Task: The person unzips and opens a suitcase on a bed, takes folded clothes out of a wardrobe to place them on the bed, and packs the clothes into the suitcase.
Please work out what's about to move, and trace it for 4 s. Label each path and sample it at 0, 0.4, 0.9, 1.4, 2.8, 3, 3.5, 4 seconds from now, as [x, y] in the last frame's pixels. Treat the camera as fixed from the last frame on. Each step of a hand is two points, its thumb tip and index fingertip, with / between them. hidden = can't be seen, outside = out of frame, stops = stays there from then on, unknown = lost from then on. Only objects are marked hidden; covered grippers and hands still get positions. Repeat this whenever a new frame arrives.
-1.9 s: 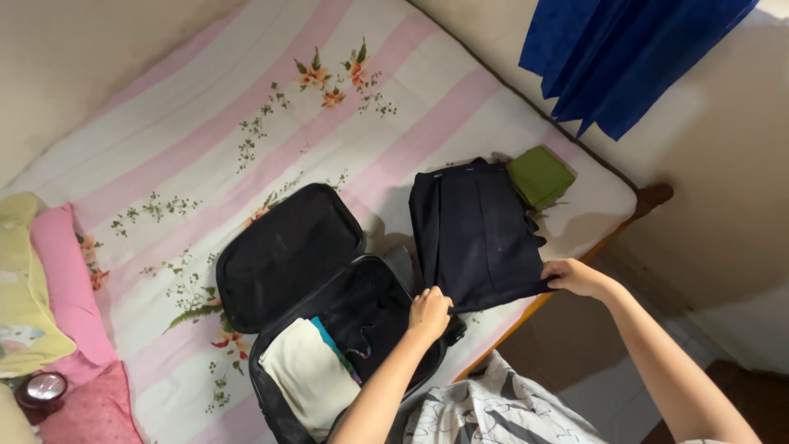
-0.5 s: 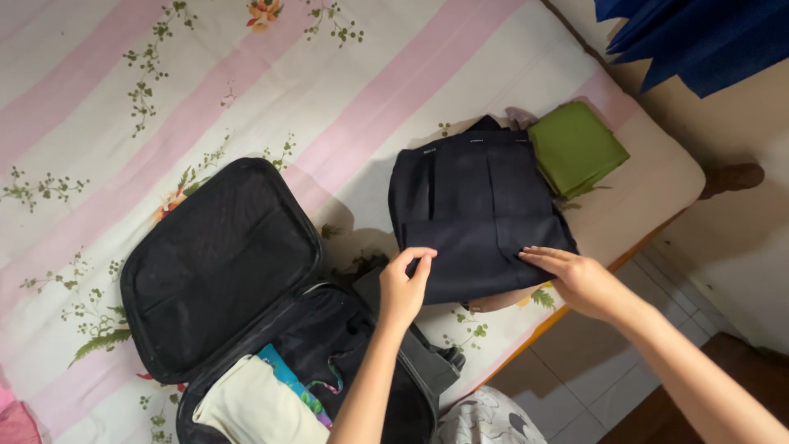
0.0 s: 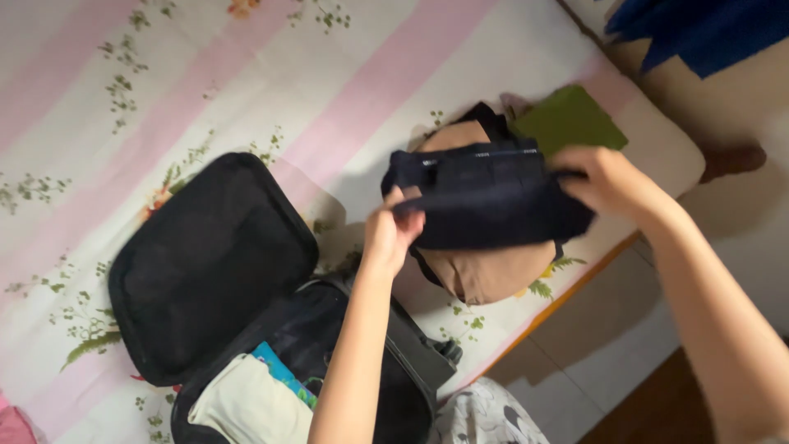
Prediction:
navy folded trousers: [483, 197] [477, 175] [483, 220] [336, 322] outside outside [220, 426] [231, 412]
left hand: [394, 186]/[414, 190] [417, 202]/[386, 197] [460, 273]/[459, 259] [284, 374]/[288, 341] outside [202, 435]/[175, 427] [219, 413]/[196, 401] [230, 401]/[212, 388]
right hand: [567, 184]/[554, 164] [547, 192]/[564, 177] [513, 220]/[495, 215] [347, 339]/[346, 303] [217, 442]/[221, 407] [213, 429]/[198, 406] [226, 409]/[216, 386] [237, 396]/[230, 374]

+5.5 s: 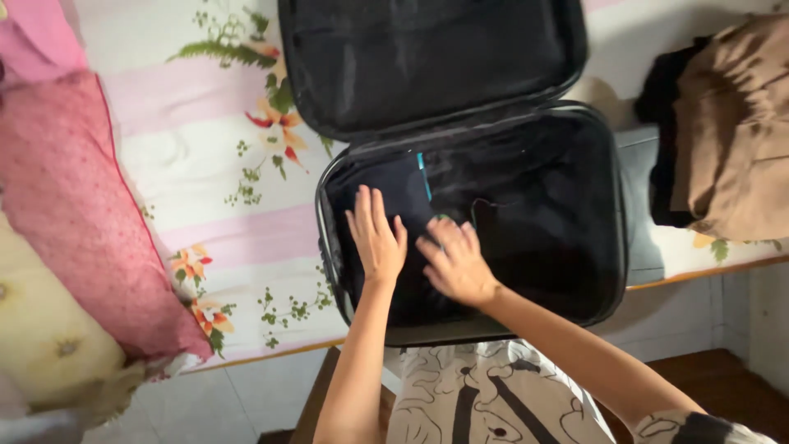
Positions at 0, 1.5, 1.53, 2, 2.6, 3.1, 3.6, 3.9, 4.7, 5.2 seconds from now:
navy folded trousers: [392, 241] [407, 235] stops
tan trousers: [737, 136] [762, 105] [765, 104] outside outside outside outside [787, 127] outside [613, 174]
left hand: [400, 218]/[376, 190] [782, 121]/[737, 120] [785, 120]/[741, 119] outside outside outside outside outside outside [548, 206]/[559, 187]
right hand: [429, 273]/[421, 242] outside outside outside outside outside outside outside outside [767, 170]/[732, 145]

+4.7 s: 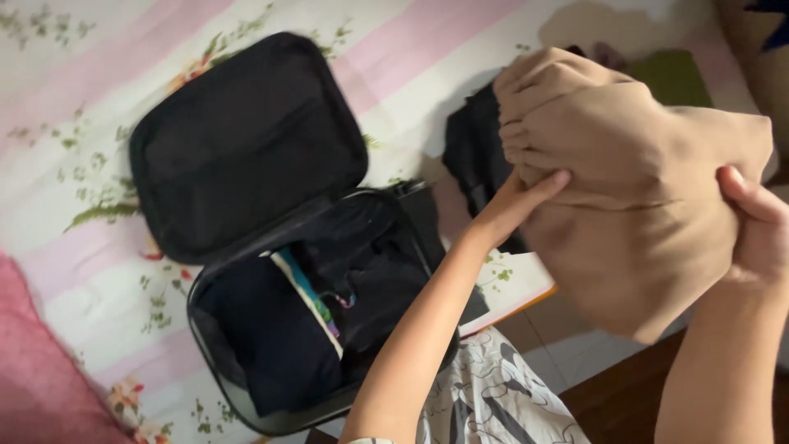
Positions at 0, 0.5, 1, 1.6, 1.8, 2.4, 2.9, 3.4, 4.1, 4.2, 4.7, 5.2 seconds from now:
tan trousers: [629, 191] [357, 255] [219, 311] [206, 312] [207, 310] [226, 292] [226, 288] [205, 292] [217, 297] [213, 299] [228, 298] [216, 324]
left hand: [561, 176]/[542, 149] [299, 287]/[319, 266] [194, 340]/[207, 327] [169, 350]/[127, 356] [187, 323]/[157, 311] [217, 300]/[200, 289] [218, 295]/[199, 285] [194, 310]/[162, 307] [203, 288]/[168, 279] [216, 292]/[178, 282] [228, 291]/[194, 280] [224, 313]/[185, 299]
right hand: [731, 178]/[695, 151] [397, 243]/[386, 225] [246, 303]/[248, 293] [254, 299]/[266, 292] [243, 301]/[256, 278] [200, 283]/[189, 267] [201, 277]/[192, 255] [216, 317]/[195, 294] [243, 319]/[225, 304] [247, 314]/[232, 293] [257, 311]/[256, 271] [281, 315]/[281, 280]

